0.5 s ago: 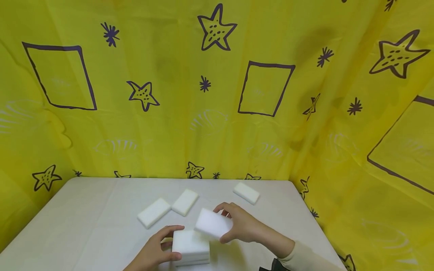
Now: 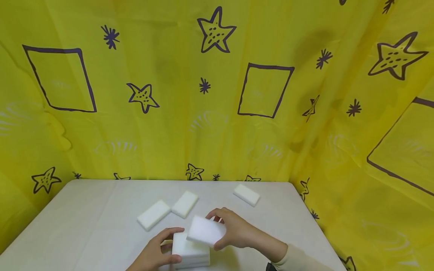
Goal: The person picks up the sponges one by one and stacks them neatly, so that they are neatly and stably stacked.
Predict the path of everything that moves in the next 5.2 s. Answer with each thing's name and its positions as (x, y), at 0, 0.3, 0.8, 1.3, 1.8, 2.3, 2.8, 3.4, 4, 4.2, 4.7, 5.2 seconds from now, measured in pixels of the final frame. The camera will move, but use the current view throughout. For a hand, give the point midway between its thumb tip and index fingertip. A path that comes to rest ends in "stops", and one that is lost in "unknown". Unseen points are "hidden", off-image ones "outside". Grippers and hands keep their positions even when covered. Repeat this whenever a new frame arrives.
white rectangular sponge: (206, 231) (203, 233) (199, 237) (196, 239) (194, 240) (192, 240) stops
right hand: (213, 237) (211, 238) (208, 242) (205, 243) (201, 244) (199, 244) (198, 244) (197, 244) (197, 244) (198, 244) (200, 238) (234, 197)

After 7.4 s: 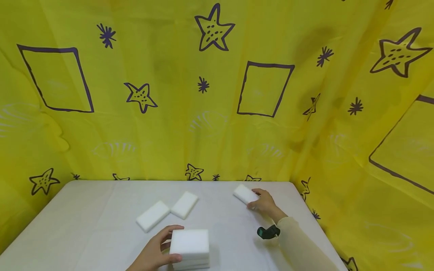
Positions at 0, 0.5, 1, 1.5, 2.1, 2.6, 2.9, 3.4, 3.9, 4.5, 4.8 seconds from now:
white rectangular sponge: (245, 195) (242, 197) (238, 200) (233, 204) (230, 210) (226, 214) (223, 218) (217, 223) (210, 229) (201, 234) (198, 235)
right hand: (254, 199) (249, 201) (245, 204) (242, 208) (238, 214) (234, 219) (232, 222) (227, 227) (221, 233) (213, 238) (210, 239)

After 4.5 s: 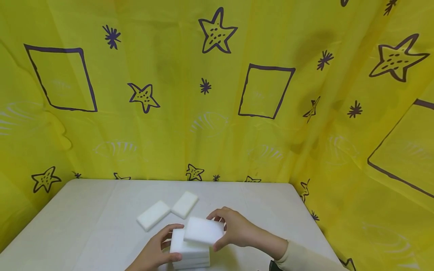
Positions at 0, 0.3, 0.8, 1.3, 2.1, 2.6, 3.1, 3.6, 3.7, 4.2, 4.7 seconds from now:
white rectangular sponge: (204, 231) (201, 232) (196, 233) (193, 235) (190, 238) stops
right hand: (214, 237) (211, 238) (206, 239) (203, 241) (200, 243) (199, 243) (199, 243) (200, 243) (200, 243) (200, 239) (202, 239)

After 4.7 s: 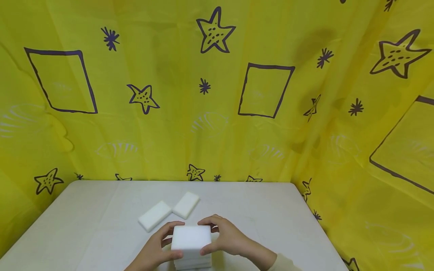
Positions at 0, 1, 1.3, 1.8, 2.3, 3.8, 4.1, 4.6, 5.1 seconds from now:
white rectangular sponge: (155, 215) (155, 215) (155, 215) (155, 215) (153, 210) (155, 212) (154, 212) (161, 207) (176, 216)
left hand: (187, 237) (186, 236) (177, 224) (157, 211) (155, 214) (155, 216) (154, 215) (162, 210) (174, 219)

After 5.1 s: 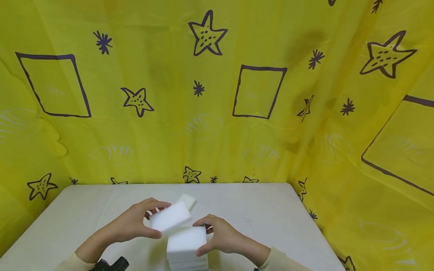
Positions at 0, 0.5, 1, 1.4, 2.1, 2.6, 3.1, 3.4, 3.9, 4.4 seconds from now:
white rectangular sponge: (170, 218) (176, 227) (180, 232) (183, 234) (185, 235) stops
left hand: (169, 221) (173, 231) (177, 235) (181, 237) (182, 238) (184, 236) (184, 237) (184, 238) (185, 230) (175, 201)

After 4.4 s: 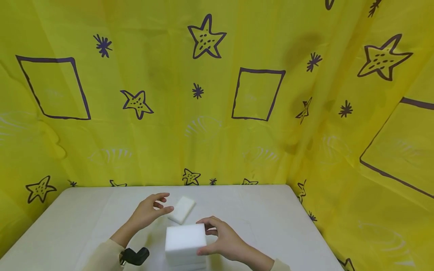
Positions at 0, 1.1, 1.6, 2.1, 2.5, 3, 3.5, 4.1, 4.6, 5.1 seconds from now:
white rectangular sponge: (182, 210) (181, 209) (181, 209) (179, 211) (178, 208) (177, 202) (177, 199) (183, 201) (183, 212) (184, 229)
left hand: (174, 203) (181, 214) (180, 214) (178, 215) (177, 212) (176, 207) (175, 204) (179, 205) (178, 216) (177, 231)

